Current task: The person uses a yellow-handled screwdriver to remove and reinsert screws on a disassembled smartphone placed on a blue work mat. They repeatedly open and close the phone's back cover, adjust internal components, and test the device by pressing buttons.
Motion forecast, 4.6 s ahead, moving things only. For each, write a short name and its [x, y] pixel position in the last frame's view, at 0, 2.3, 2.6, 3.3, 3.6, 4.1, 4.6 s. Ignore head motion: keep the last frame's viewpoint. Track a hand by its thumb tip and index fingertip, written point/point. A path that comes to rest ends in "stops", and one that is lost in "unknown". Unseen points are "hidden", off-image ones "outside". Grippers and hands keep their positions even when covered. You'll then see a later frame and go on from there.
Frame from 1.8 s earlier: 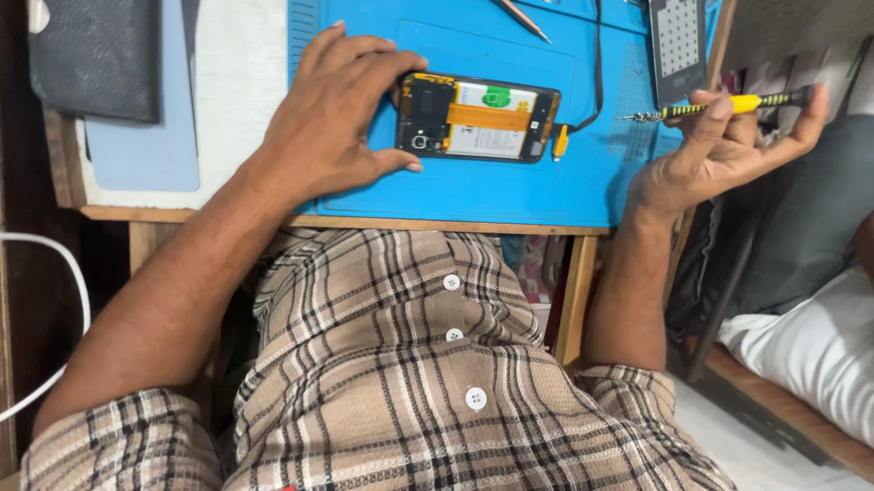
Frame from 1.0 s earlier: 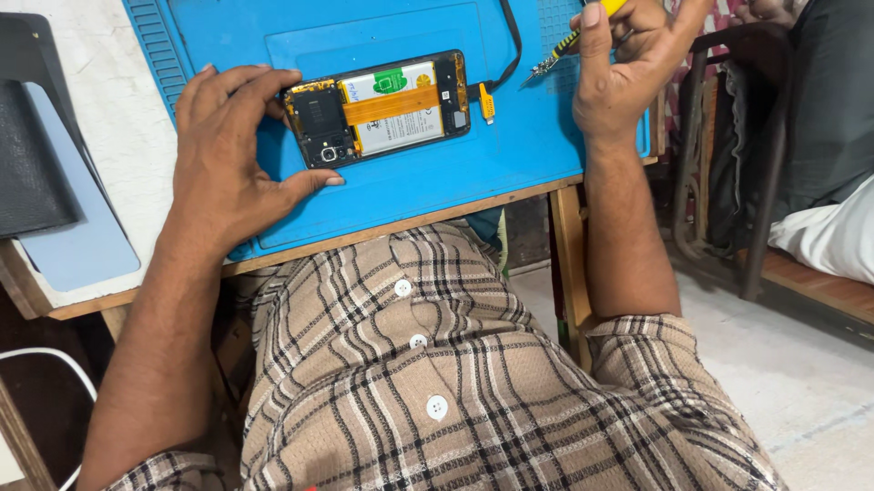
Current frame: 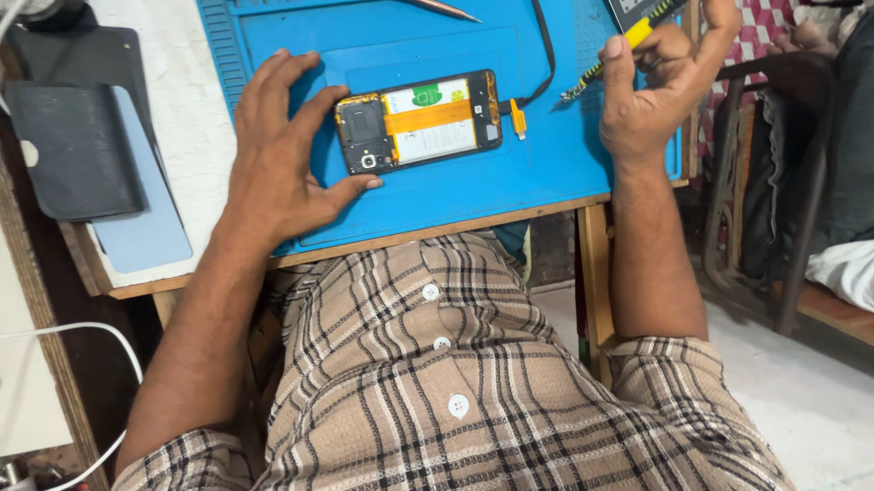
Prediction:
yellow and black screwdriver: [630, 38] [619, 50] [646, 34] [601, 58] [592, 59] stops
right hand: [612, 44]/outside [607, 53]/[689, 1] [628, 34]/outside [600, 63]/[681, 13] [592, 62]/[673, 18] [584, 61]/[663, 27] [576, 62]/[662, 33]

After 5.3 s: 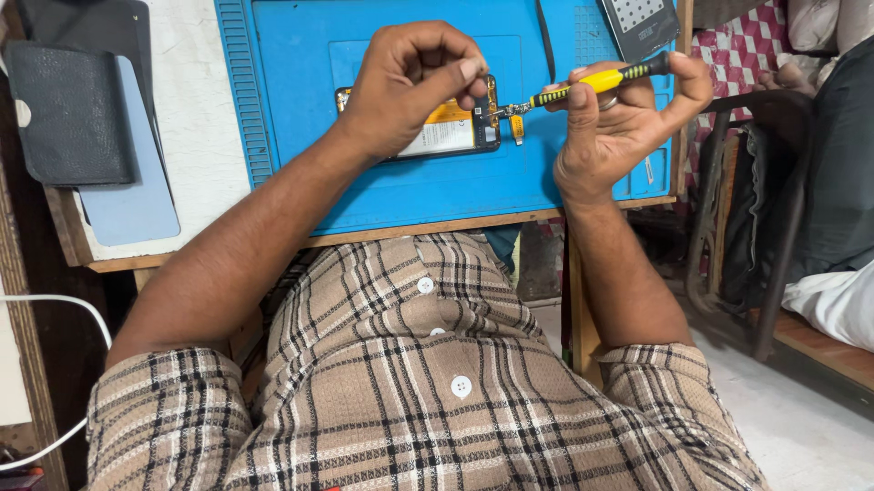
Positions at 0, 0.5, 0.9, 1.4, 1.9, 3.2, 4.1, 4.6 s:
yellow and black screwdriver: [587, 86] [591, 84] [583, 81] [576, 82] [582, 73] [573, 77] [602, 72] [601, 70]
left hand: [474, 64]/[482, 66] [449, 49]/[447, 72] [454, 44]/[446, 75] [503, 109]/[506, 105] [493, 112]/[499, 97] [491, 119]/[492, 111] [488, 91]/[489, 96] [494, 107]/[496, 98]
right hand: [581, 82]/[669, 57] [584, 82]/[671, 56] [576, 82]/[665, 51] [566, 85]/[655, 50] [579, 73]/[659, 42] [564, 77]/[647, 48] [602, 73]/[692, 50] [604, 68]/[686, 43]

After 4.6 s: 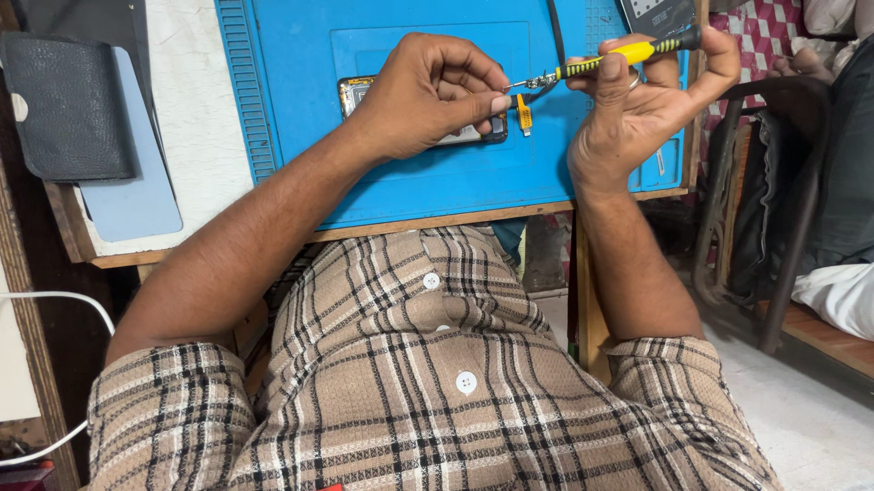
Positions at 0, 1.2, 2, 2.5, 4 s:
yellow and black screwdriver: [610, 60] [600, 82] [568, 93] [553, 95] [543, 88]
left hand: [499, 99]/[501, 89] [494, 98]/[495, 94] [471, 154]/[485, 72] [466, 170]/[485, 66] [469, 160]/[485, 72]
right hand: [614, 58]/[699, 32] [596, 82]/[690, 72] [550, 98]/[624, 85] [538, 106]/[599, 90] [535, 108]/[593, 71]

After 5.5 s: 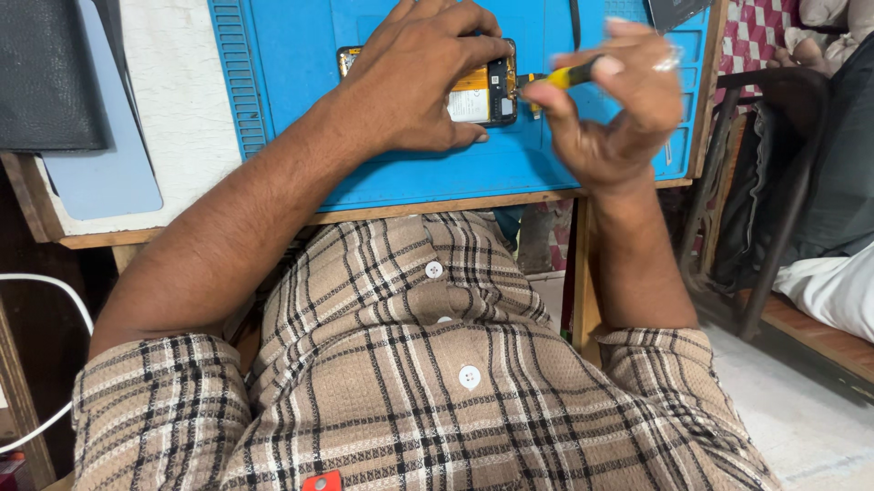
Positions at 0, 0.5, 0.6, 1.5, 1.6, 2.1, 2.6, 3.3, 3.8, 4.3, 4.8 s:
yellow and black screwdriver: [561, 76] [564, 63] [575, 63] [568, 55] [567, 44] [570, 48] [568, 54] [682, 17] [669, 39] [626, 14] [606, 5]
left hand: [475, 138]/[503, 49] [485, 146]/[510, 46] [488, 146]/[509, 32] [368, 162]/[387, 14] [360, 156]/[377, 21] [361, 159]/[374, 32] [362, 162]/[378, 34] [364, 157]/[385, 34] [360, 156]/outside [363, 146]/[391, 31] [370, 146]/[393, 40]
right hand: [522, 105]/[600, 71] [548, 83]/[613, 52] [541, 94]/[632, 43] [543, 83]/[617, 40] [535, 78]/[621, 28] [536, 90]/[625, 27] [536, 92]/[621, 35] [713, 9]/outside [694, 14]/outside [618, 9]/outside [586, 9]/outside

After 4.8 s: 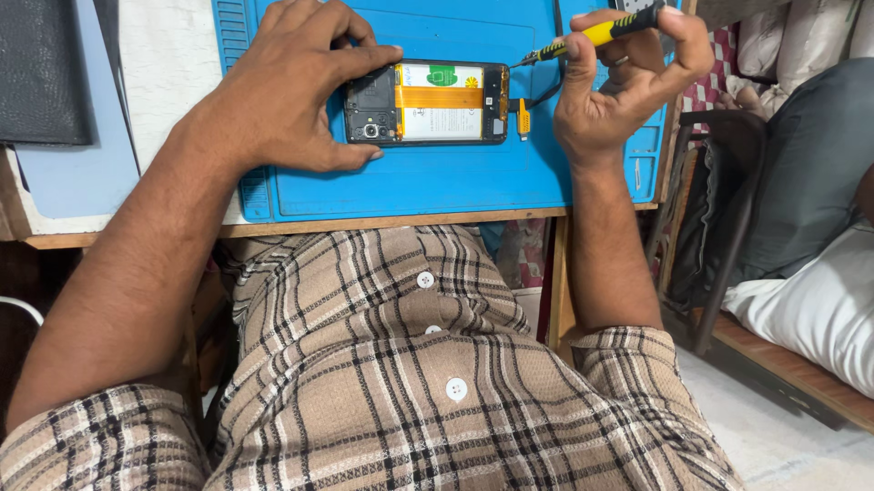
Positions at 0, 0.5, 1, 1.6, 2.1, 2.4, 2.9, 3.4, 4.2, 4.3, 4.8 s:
yellow and black screwdriver: [590, 37] [577, 37] [556, 25] [569, 21] [571, 23] [560, 35] [593, 116] [574, 122] [552, 121] [564, 118] [497, 18]
right hand: [572, 39]/[656, 25] [558, 42]/[633, 17] [529, 36]/outside [536, 40]/[604, 3] [535, 50]/[615, 7] [544, 52]/[612, 3] [576, 118]/[676, 112] [551, 122]/[634, 110] [543, 142]/[601, 115] [538, 129]/[624, 103] [486, 32]/outside

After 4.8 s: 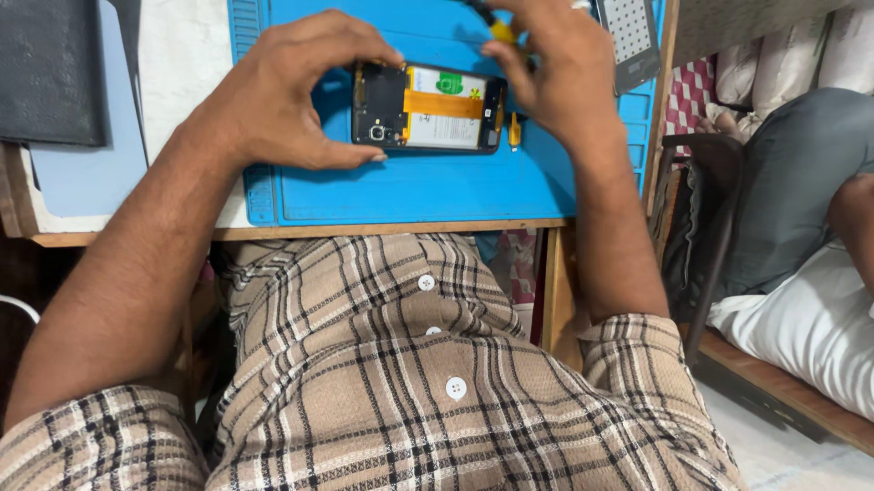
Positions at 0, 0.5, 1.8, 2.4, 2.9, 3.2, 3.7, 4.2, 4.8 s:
black smartphone: [429, 108] [430, 100] [435, 111] [438, 103] [437, 97] [460, 87] [481, 85] [462, 78] [450, 67]
glossy blue phone back cover: [630, 37] [646, 20] [420, 110] [425, 104] [423, 98] [444, 85] [482, 82] [478, 72] [465, 55]
black cable with orange connector: [515, 131] [515, 131] [515, 131] [515, 131] hidden hidden hidden [553, 99] [544, 98]
left hand: [372, 157]/[393, 60] [367, 147]/[392, 64] [369, 154]/[385, 51] [368, 151]/[369, 47] [382, 128]/[394, 44] [397, 85]/[400, 73] [399, 78]/[404, 62] [392, 77]/[388, 52] [392, 61]/[382, 47]
right hand: [492, 45]/[498, 6] [618, 53]/[668, 9] [472, 167]/[484, 88] [473, 163]/[481, 97] [468, 142]/[482, 89] [487, 115]/[491, 73] [515, 99]/[529, 80] [520, 99]/[533, 82] [563, 84]/[562, 73]

